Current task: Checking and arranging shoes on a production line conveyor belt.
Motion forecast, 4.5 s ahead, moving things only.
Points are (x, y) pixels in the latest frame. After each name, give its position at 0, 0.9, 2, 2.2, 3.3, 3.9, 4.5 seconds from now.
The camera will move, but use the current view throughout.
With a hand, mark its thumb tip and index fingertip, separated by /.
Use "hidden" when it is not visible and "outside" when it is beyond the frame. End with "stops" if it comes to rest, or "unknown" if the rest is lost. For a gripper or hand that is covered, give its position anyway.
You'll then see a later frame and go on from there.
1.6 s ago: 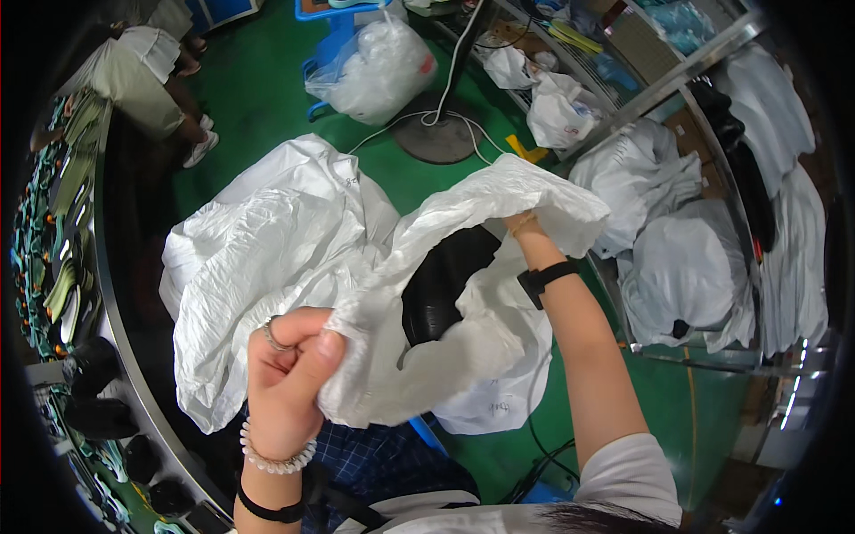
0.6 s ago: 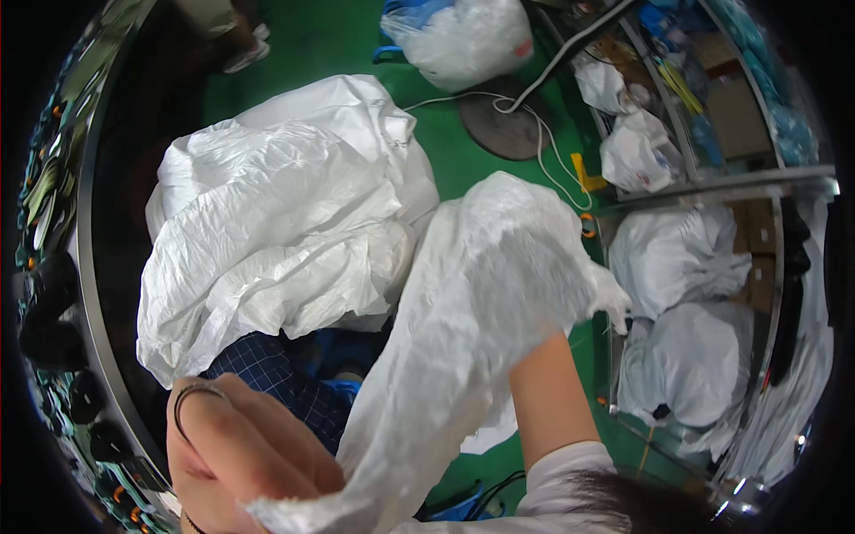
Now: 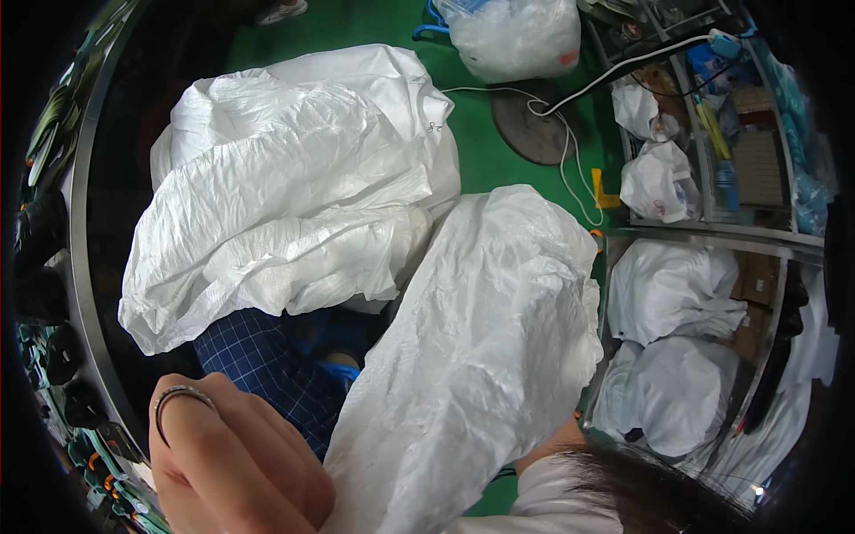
white woven sack: (474, 347) (454, 296) (412, 337) (394, 351) outside outside (518, 458)
stack of black perforated shoe inserts: hidden hidden (502, 315) (481, 357) hidden (61, 390) hidden
left hand: (193, 406)/(235, 405) (257, 478)/(229, 457) (235, 281)/(269, 258) (214, 254)/(224, 234) unknown
right hand: (472, 275)/(473, 267) (488, 268)/(480, 264) (550, 304)/(526, 293) (538, 356)/(505, 339) unknown

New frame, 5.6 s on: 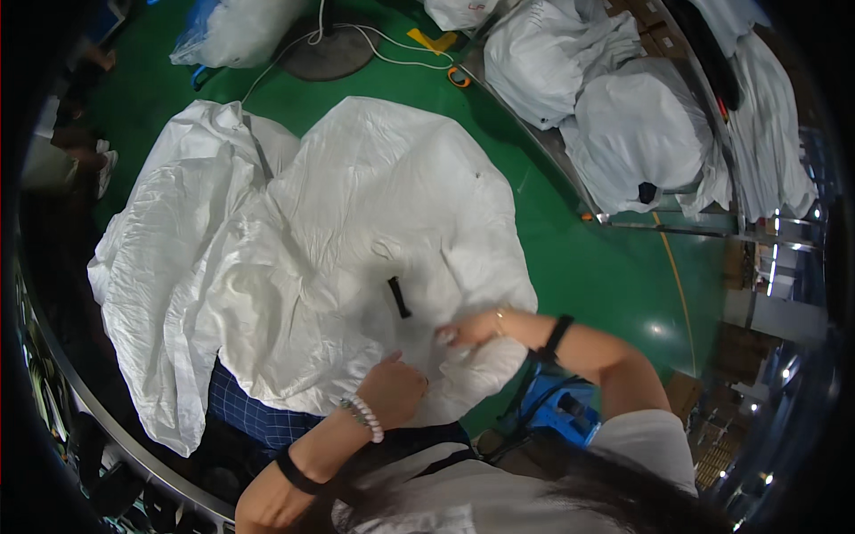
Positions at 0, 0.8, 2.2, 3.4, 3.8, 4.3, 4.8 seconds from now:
white woven sack: (394, 260) (393, 281) (342, 289) (307, 292) stops
stack of black perforated shoe inserts: hidden hidden (406, 321) (378, 396) outside hidden hidden
left hand: (408, 401)/(413, 383) (472, 454)/(460, 453) (439, 445)/(425, 450) (320, 335)/(339, 309) (178, 469)/(178, 453) outside outside
right hand: (448, 351)/(432, 344) (464, 247)/(461, 258) (413, 308)/(410, 308) (418, 335)/(382, 340) (276, 421)/(292, 463) outside unknown

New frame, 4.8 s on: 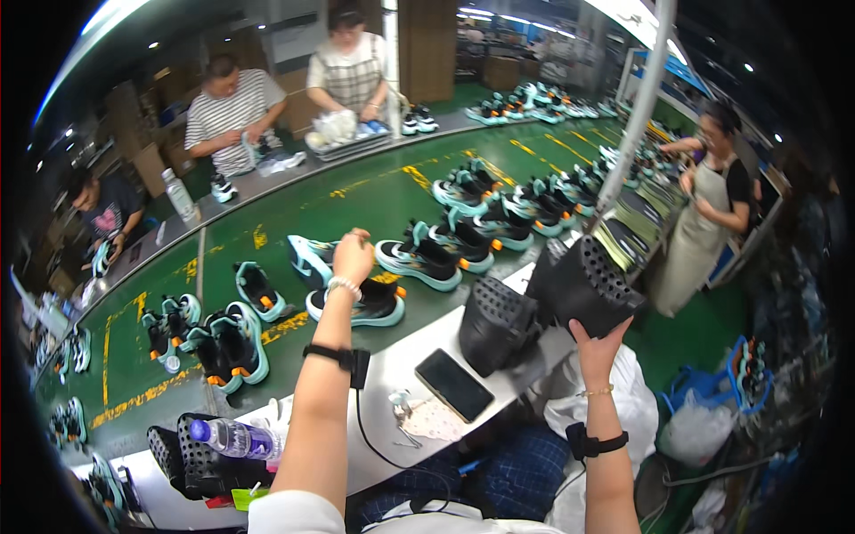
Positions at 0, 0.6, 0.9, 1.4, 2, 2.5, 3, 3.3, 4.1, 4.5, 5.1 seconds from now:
stack of black perforated shoe inserts: (590, 287) (540, 289) (541, 288) (550, 274) stops
black and teal sneaker: (311, 259) (302, 251) (279, 265) (293, 289) (281, 292) stops
black and teal sneaker: (363, 304) (363, 304) (363, 304) (363, 304) (359, 290) (389, 287) (390, 293) (377, 300) (377, 284) (369, 277) (369, 277)
black and teal sneaker: (418, 259) (418, 259) (418, 259) (418, 259) (418, 259) (418, 259) (418, 259) (418, 259) (418, 259) (411, 262) (406, 271)
black perforated shoe insert: hidden hidden hidden hidden hidden hidden hidden hidden (554, 270) (573, 253) (407, 267)
left hand: (364, 243)/(364, 236) (338, 262)/(321, 248) (282, 277)/(264, 273) (300, 313)/(283, 306) (357, 288)/(336, 276) (382, 260)/(370, 255) (378, 264)/(372, 270) (370, 270)/(365, 282) (377, 276)/(359, 265) (425, 290)/(415, 279) (420, 301)/(411, 292)
right hand: (569, 325)/(619, 303) (548, 329)/(568, 308) (549, 330)/(562, 312) (588, 330)/(600, 310) (554, 303)/(568, 286) (516, 309)/(545, 302) (399, 291)/(420, 278) (371, 291)/(379, 295) (563, 286)/(573, 272) (572, 280)/(586, 262) (406, 273)/(419, 261)

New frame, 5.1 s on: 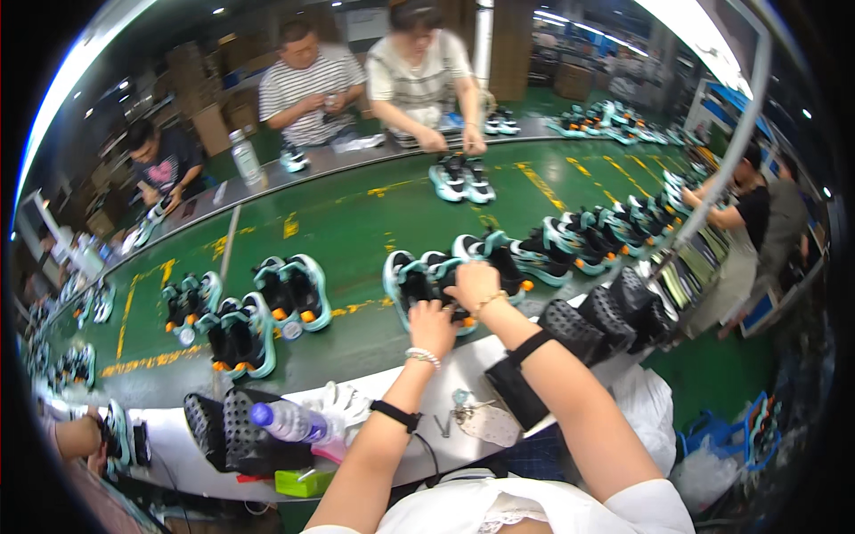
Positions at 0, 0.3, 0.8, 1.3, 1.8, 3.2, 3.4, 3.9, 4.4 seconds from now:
black and teal sneaker: (406, 284) (406, 284) (406, 281) (396, 211) (513, 108) (483, 161) stops
black and teal sneaker: (448, 290) (446, 285) (447, 274) (441, 184) (553, 108) (512, 162) stops
black and teal sneaker: (494, 264) (494, 264) (494, 264) (494, 264) (494, 264) (458, 288) (409, 299) (394, 308) (421, 312)
black and teal sneaker: (541, 258) (541, 258) (541, 258) (541, 258) (541, 258) (513, 287) (470, 298) (459, 301) (459, 301)
black perforated shoe insert: hidden hidden hidden hidden hidden hidden hidden (622, 319) (589, 314)
left hand: (458, 323)/(450, 311) (454, 326)/(445, 321) (456, 317)/(443, 309) (490, 224)/(466, 217) (564, 149)/(553, 139) (517, 302)/(492, 285) (468, 316)/(444, 301) (410, 321)/(393, 317) (399, 297)/(383, 281)
right hand: (449, 289)/(465, 279) (452, 287)/(455, 290) (445, 297)/(447, 285) (689, 401)/(689, 374) (711, 402)/(703, 396) (581, 357)/(607, 351) (597, 350)/(620, 348) (608, 350)/(627, 343) (592, 338)/(623, 339)

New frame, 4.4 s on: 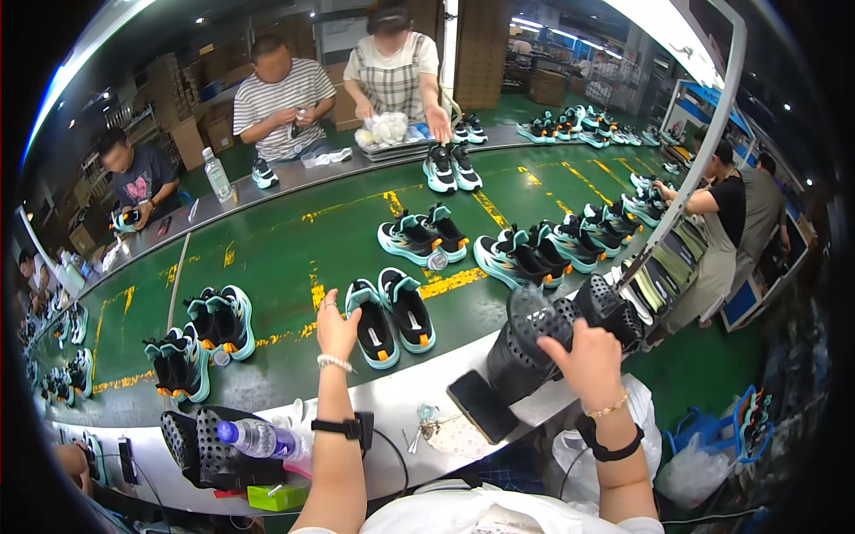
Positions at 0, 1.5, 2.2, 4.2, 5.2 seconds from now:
black and teal sneaker: (371, 323) (362, 321) (360, 311) (480, 191) (480, 191)
black and teal sneaker: (406, 310) (406, 310) (396, 306) (508, 194) (508, 194)
black and teal sneaker: (409, 240) (409, 240) (409, 240) (401, 240) (372, 323)
black and teal sneaker: (442, 232) (442, 232) (442, 232) (428, 238) (420, 312)
black perforated shoe insert: hidden (577, 323) (391, 302) hidden hidden
black perforated shoe insert: hidden hidden hidden (619, 284) (642, 266)
left hand: (353, 308)/(338, 293) (352, 304)/(331, 281) (400, 345)/(391, 335) (427, 266)/(412, 243) (374, 317)/(369, 315)
right hand: (540, 345)/(576, 345) (577, 352)/(597, 332) (389, 308)/(397, 304) (623, 285)/(636, 288) (641, 276)/(659, 284)

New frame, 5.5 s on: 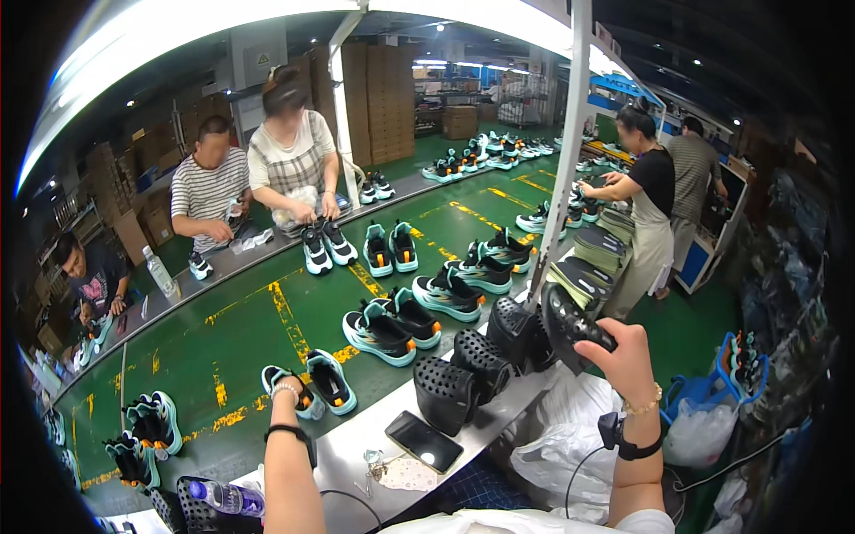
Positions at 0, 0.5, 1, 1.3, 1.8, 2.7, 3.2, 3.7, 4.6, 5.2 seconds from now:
black and teal sneaker: (290, 390) (300, 401) (295, 408) (302, 403) (297, 397) hidden hidden hidden (264, 411) (264, 411)
black and teal sneaker: (330, 380) (330, 380) (330, 380) (330, 380) (330, 380) hidden hidden hidden (300, 404) (284, 406)
black perforated shoe insert: (572, 324) (414, 355) (301, 402) hidden hidden hidden hidden hidden hidden hidden
black perforated shoe insert: hidden hidden hidden hidden hidden (560, 320) (557, 317) (583, 314) (472, 314) (285, 398)
left hand: (304, 390)/(298, 383) (310, 417)/(309, 418) (293, 389)/(282, 380) (287, 381)/(284, 390) (288, 385)/(293, 402) (278, 401)/(267, 385) (249, 361)/(241, 354) (310, 383)/(301, 374) (313, 417)/(309, 418) (313, 426)/(301, 416)
right hand: (577, 345)/(593, 336) (423, 375)/(455, 367) (313, 409)/(327, 392) (294, 391)/(302, 396) (295, 399)/(300, 398) (538, 331)/(556, 316) (543, 328)/(565, 320) (582, 327)/(595, 318) (494, 340)/(487, 312) (281, 407)/(297, 395)

